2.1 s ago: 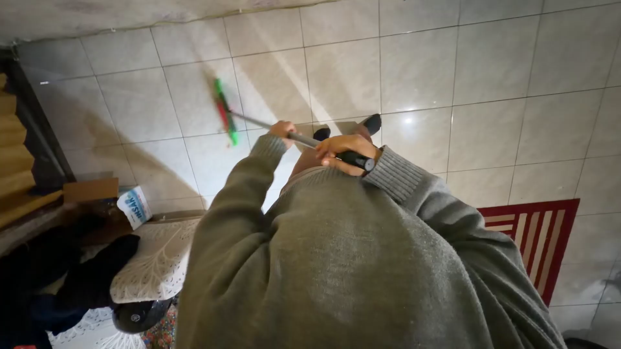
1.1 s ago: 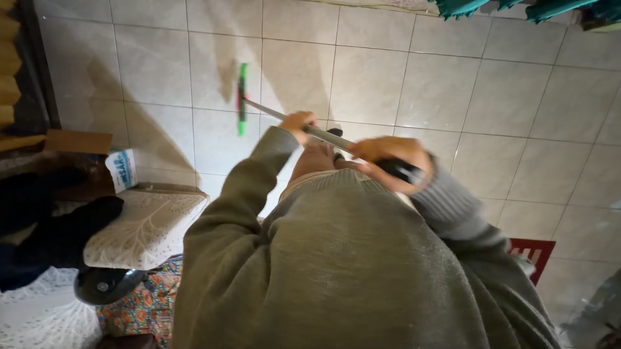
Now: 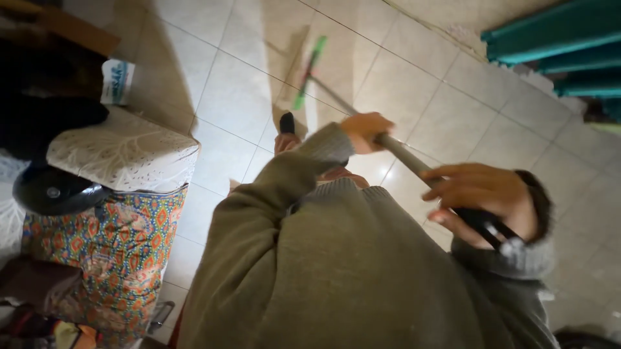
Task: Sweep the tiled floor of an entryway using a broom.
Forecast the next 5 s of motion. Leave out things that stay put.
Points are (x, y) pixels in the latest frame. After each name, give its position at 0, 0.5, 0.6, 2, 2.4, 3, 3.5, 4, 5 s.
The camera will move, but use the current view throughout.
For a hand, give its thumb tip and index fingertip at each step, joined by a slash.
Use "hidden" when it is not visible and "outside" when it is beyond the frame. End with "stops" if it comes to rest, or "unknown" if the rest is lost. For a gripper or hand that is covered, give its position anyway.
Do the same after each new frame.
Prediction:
broom with grey handle and green-red head: (347, 108) (268, 74) (289, 80) (160, 12) outside (139, 26) outside outside outside
left hand: (386, 147)/(382, 144) (323, 92)/(314, 98) (351, 99)/(341, 105) (242, 15)/(241, 30) outside (214, 43)/(215, 52) outside outside outside
right hand: (432, 217)/(434, 211) (304, 110)/(304, 105) (319, 112)/(316, 108) outside outside outside outside outside outside

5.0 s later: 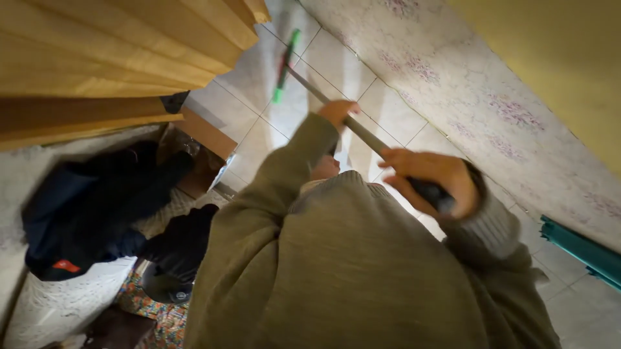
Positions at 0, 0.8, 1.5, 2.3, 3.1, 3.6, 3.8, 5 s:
broom with grey handle and green-red head: (322, 98) (357, 90) (330, 66) (454, 203) (476, 251) (472, 272) (421, 234) (377, 239)
left hand: (345, 118)/(357, 111) (373, 123)/(379, 125) (340, 95)/(338, 99) (435, 228)/(428, 228) (446, 256)/(443, 258) (453, 299)/(443, 284) (404, 242)/(396, 241) (350, 238)/(351, 235)
right hand: (388, 182)/(398, 182) (419, 146)/(420, 148) (380, 132)/(381, 129) (497, 333)/(499, 314) outside outside (464, 345)/(469, 336) (405, 345)/(402, 342)

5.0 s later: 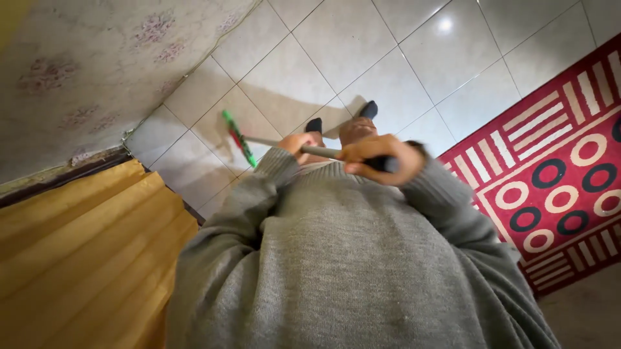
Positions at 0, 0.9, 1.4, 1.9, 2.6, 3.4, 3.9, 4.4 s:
broom with grey handle and green-red head: (275, 143) (452, 56) (346, 41) outside outside outside outside outside
left hand: (313, 153)/(311, 150) (478, 95)/(458, 97) (365, 66)/(353, 67) outside outside (512, 32)/(516, 20) outside/(395, 0) outside
right hand: (348, 171)/(348, 171) outside (459, 57)/(462, 61) outside outside outside outside outside

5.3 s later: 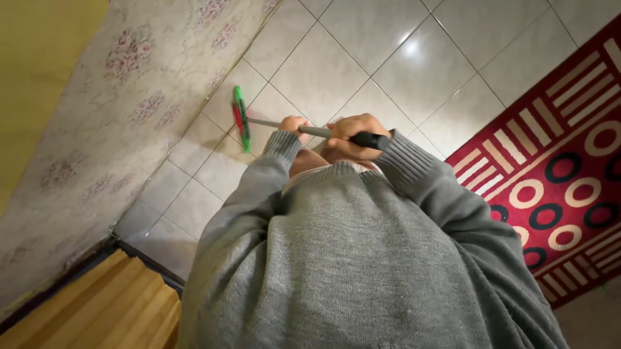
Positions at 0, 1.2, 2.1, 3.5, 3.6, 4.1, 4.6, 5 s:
broom with grey handle and green-red head: (276, 125) (414, 75) (405, 26) (431, 5) outside outside outside outside
left hand: (309, 125)/(305, 130) (428, 111)/(427, 115) (408, 81)/(404, 81) (427, 78)/(417, 74) (435, 68)/(422, 63) (391, 0)/(388, 0) (443, 64)/(433, 58) outside
right hand: (325, 142)/(344, 150) (502, 125)/(506, 153) (459, 68)/(460, 101) (448, 35)/(452, 65) (454, 28)/(459, 59) outside outside/(456, 2) outside

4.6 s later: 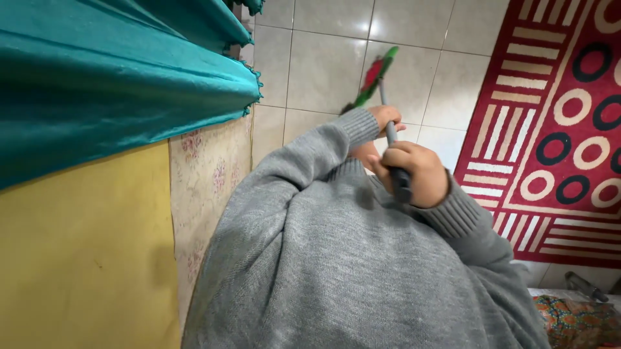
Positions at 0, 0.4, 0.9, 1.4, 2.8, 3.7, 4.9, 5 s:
broom with grey handle and green-red head: (384, 100) (362, 4) outside outside outside outside outside outside
left hand: (406, 128)/(395, 126) (393, 51)/(378, 52) (398, 24)/(392, 30) outside outside outside outside outside
right hand: (376, 160)/(387, 167) (394, 81)/(412, 96) outside outside outside outside outside outside

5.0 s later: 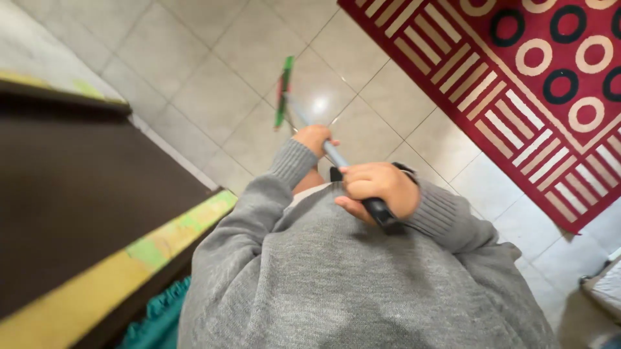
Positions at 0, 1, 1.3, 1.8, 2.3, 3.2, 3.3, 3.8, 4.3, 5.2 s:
broom with grey handle and green-red head: (307, 120) (351, 115) (291, 69) (357, 111) (377, 65) (462, 125) (468, 114) (359, 47) (397, 73) (281, 5)
left hand: (335, 145)/(328, 141) (364, 159)/(358, 155) (312, 114)/(313, 108) (376, 154)/(378, 153) (394, 129)/(376, 123) (462, 180)/(447, 176) (466, 176)/(453, 169) (359, 94)/(362, 87) (419, 115)/(413, 118) (322, 51)/(322, 48)
right hand: (336, 201)/(357, 206) (331, 164)/(343, 178) (326, 110)/(332, 125) (394, 131)/(393, 154) (434, 127)/(433, 126) (522, 136)/(526, 159) (550, 157)/(539, 149) (430, 79)/(428, 90) (425, 67)/(432, 83) outside

